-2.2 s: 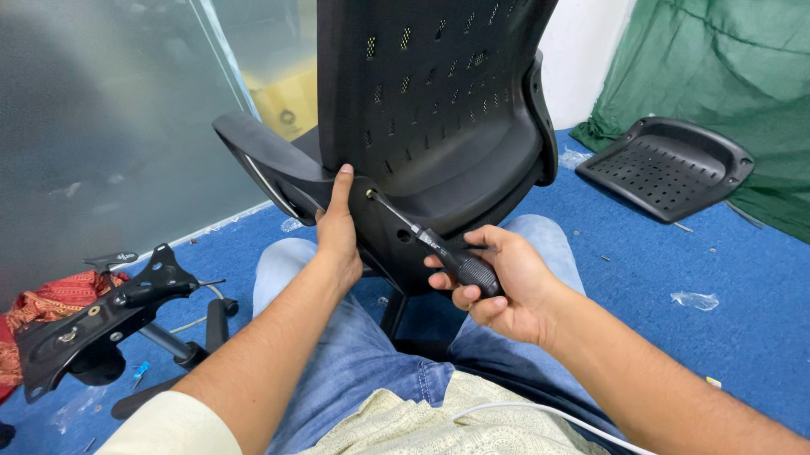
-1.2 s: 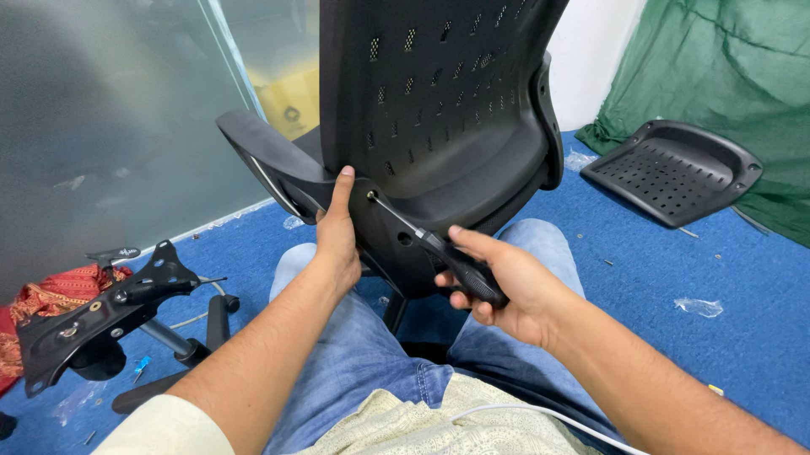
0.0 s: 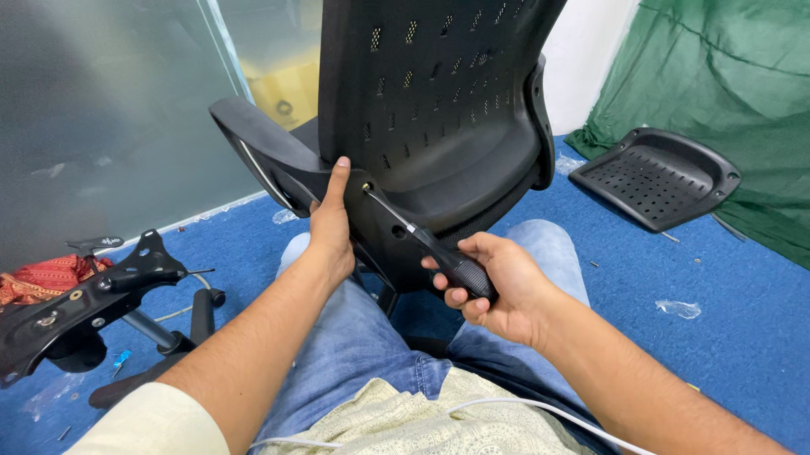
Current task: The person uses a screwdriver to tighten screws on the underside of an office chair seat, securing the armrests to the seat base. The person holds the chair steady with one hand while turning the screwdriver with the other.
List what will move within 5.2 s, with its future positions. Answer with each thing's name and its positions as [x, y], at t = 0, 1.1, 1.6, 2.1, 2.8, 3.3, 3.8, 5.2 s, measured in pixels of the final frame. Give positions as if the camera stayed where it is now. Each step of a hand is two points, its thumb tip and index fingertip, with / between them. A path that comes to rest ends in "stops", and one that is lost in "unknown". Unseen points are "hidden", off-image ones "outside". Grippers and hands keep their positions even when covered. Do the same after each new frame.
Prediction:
black-handled screwdriver: [440, 252] [435, 248] [432, 249] [433, 252] [433, 248] [471, 250] [479, 275] [473, 276]
left hand: [341, 161]/[328, 195] [341, 159]/[330, 192] [343, 157]/[332, 190] [342, 160]/[327, 193] [342, 160]/[330, 194] [360, 194]/[363, 202] [362, 185]/[363, 205] [365, 186]/[361, 209]
right hand: [457, 240]/[429, 263] [456, 239]/[426, 264] [449, 240]/[419, 264] [458, 240]/[424, 266] [439, 261]/[437, 245] [491, 248]/[486, 263] [494, 294]/[480, 284] [477, 267]/[467, 285]

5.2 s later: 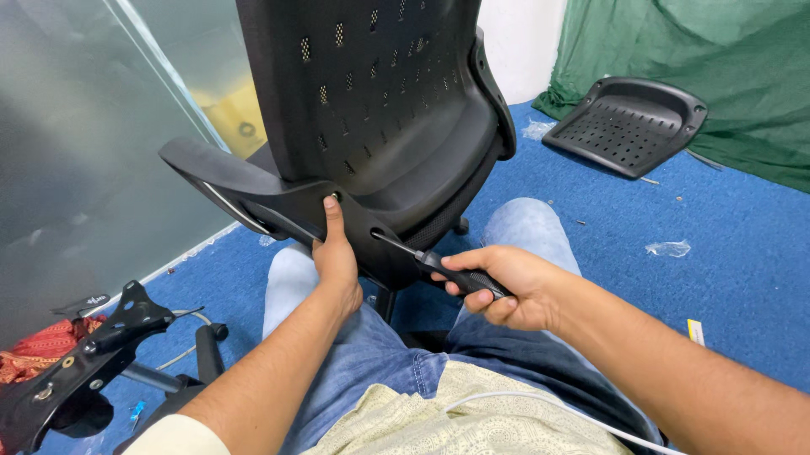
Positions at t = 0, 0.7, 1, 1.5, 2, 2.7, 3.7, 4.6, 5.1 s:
black-handled screwdriver: [447, 268] [442, 261] [442, 263] [442, 261] [440, 259] [437, 260] [433, 259] [431, 259] [433, 269]
left hand: [328, 201]/[334, 223] [321, 203]/[337, 221] [322, 202]/[336, 222] [322, 202]/[340, 216] [322, 201]/[338, 220] [320, 202]/[326, 229] [318, 200]/[322, 231] stops
right hand: [449, 259]/[444, 278] [447, 276]/[438, 269] [444, 278]/[437, 264] [449, 279]/[441, 263] [443, 274]/[435, 262] [440, 272]/[438, 258] [435, 272]/[434, 250] [446, 261]/[431, 255] [433, 262]/[426, 281]

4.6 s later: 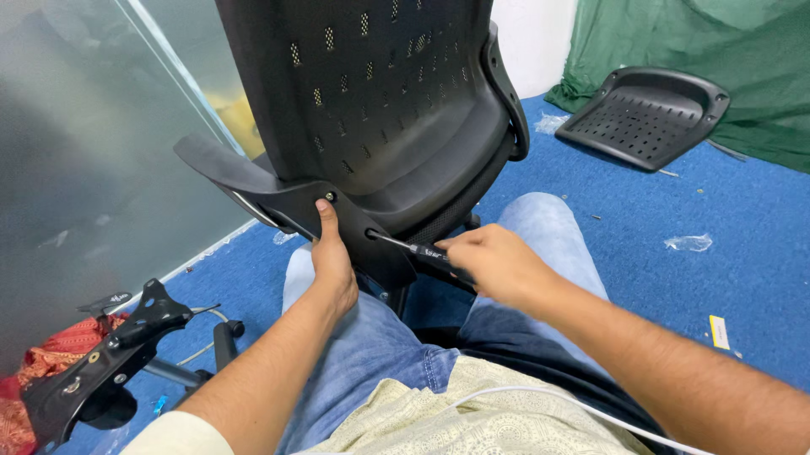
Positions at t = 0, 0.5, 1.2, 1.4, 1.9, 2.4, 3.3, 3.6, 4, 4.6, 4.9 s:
black-handled screwdriver: [438, 257] [440, 266] [444, 261] [440, 253] [449, 259] [447, 259] [454, 254] [450, 254] [453, 246] [453, 257] [450, 268]
left hand: [321, 202]/[326, 230] [321, 202]/[326, 228] [323, 204]/[334, 226] [321, 201]/[332, 225] [326, 202]/[340, 218] [328, 204]/[341, 218] [330, 203]/[344, 226] [331, 203]/[338, 229] [335, 203]/[343, 223] [335, 204]/[343, 220] [333, 202]/[350, 217]
right hand: [453, 258]/[438, 252] [439, 260]/[433, 278] [449, 256]/[437, 273] [463, 266]/[462, 247] [469, 253]/[453, 272] [468, 267]/[439, 257] [474, 256]/[451, 251] [467, 277]/[462, 261] [479, 244]/[455, 244] [470, 256]/[454, 250] [459, 260]/[446, 280]

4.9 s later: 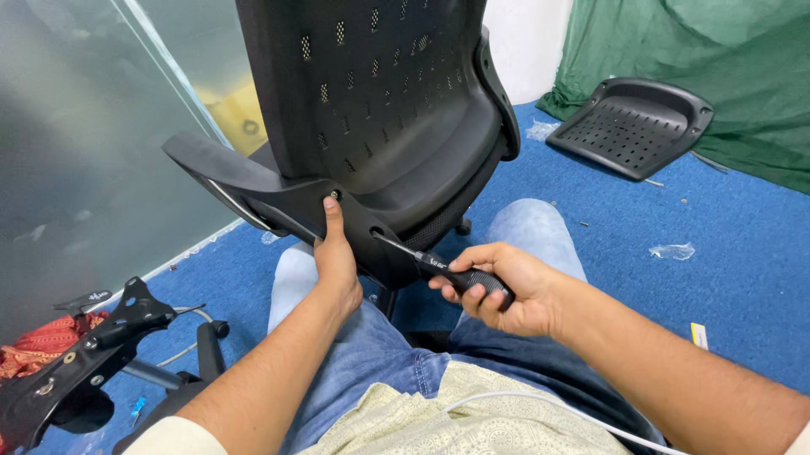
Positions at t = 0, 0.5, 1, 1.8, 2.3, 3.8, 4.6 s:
right hand: [453, 262]/[439, 281] [458, 282]/[433, 269] [451, 286]/[451, 276] [454, 274]/[460, 264] [460, 278]/[448, 267] [448, 269]/[450, 284] [450, 255]/[443, 291]

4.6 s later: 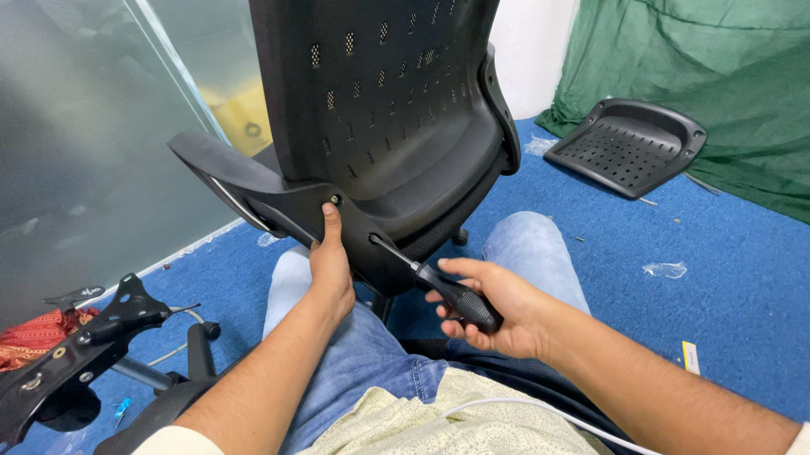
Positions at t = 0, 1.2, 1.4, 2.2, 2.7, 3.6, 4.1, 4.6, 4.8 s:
right hand: [450, 264]/[441, 300] [448, 276]/[436, 296] [442, 284]/[446, 290] [458, 265]/[442, 304] [463, 258]/[451, 296] [450, 282]/[446, 275] [447, 287]/[442, 278] [448, 288]/[446, 280] [456, 266]/[440, 297]

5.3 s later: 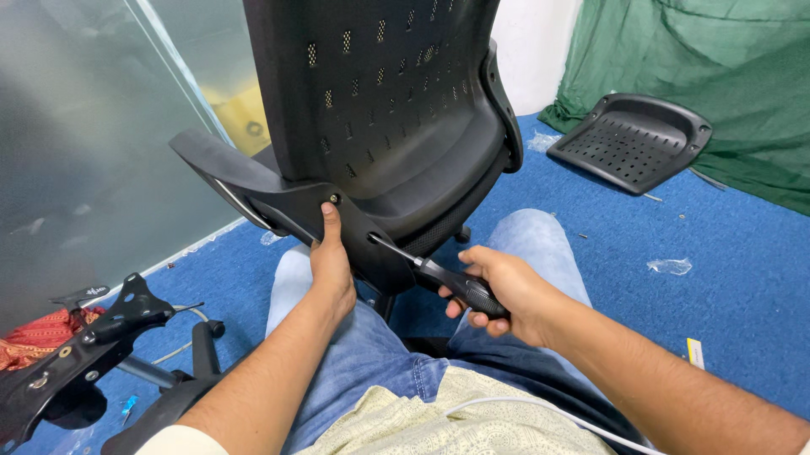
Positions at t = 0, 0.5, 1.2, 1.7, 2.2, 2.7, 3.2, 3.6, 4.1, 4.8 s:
black-handled screwdriver: [442, 274] [442, 278] [443, 272] [444, 273] [446, 280] [474, 260] [499, 231] [526, 227] [516, 238] [527, 235]
black office chair with perforated back: [387, 135] [388, 134] [388, 135] [388, 135] [383, 134] [363, 139] [322, 146] [325, 147] [325, 142] [331, 141]
left hand: [326, 206]/[338, 219] [327, 207]/[339, 221] [326, 206]/[338, 222] [326, 207]/[339, 222] [319, 206]/[329, 220] [256, 199]/[265, 218] [194, 180]/[208, 213] [299, 208]/[296, 226] [430, 190]/[437, 204] [466, 189]/[447, 187]
right hand: [459, 259]/[447, 293] [459, 261]/[443, 297] [448, 281]/[439, 276] [445, 289]/[445, 276] [447, 301]/[454, 310] [471, 274]/[481, 289] [494, 245]/[499, 259] [518, 234]/[520, 247] [515, 239]/[505, 255] [526, 236]/[528, 256]

